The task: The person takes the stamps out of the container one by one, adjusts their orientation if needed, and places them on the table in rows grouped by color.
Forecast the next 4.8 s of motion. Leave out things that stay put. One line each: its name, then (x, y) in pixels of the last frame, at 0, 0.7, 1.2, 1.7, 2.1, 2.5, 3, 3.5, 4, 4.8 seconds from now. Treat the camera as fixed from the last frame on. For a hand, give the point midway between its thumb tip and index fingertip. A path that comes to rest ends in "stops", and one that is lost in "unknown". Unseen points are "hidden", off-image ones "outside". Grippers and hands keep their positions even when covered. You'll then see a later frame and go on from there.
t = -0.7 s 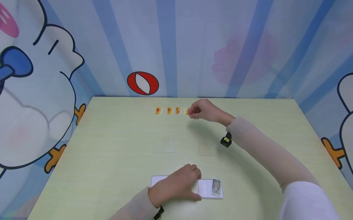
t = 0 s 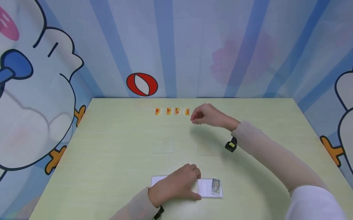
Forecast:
right hand: (190, 121) (196, 132) (198, 140) (201, 145) (204, 151) (206, 154) (209, 161) (213, 167) (213, 170) (212, 173)

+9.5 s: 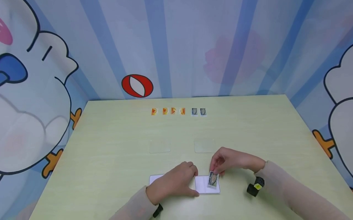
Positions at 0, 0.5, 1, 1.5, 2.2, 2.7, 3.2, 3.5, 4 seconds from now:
gray-blue stamp with white border: (213, 180) (213, 180) (214, 178) (215, 175) (217, 168) (219, 163) (220, 157) (219, 155) (220, 151)
right hand: (210, 168) (210, 167) (210, 165) (211, 163) (214, 156) (215, 152) (216, 147) (216, 145) (216, 141)

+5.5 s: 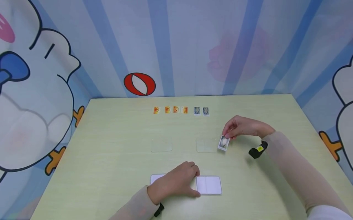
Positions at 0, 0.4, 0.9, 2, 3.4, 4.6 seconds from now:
gray-blue stamp with white border: (223, 144) (223, 140) (223, 136) (223, 129) (220, 119) (217, 112)
right hand: (220, 135) (220, 132) (221, 129) (220, 122) (217, 113) (214, 107)

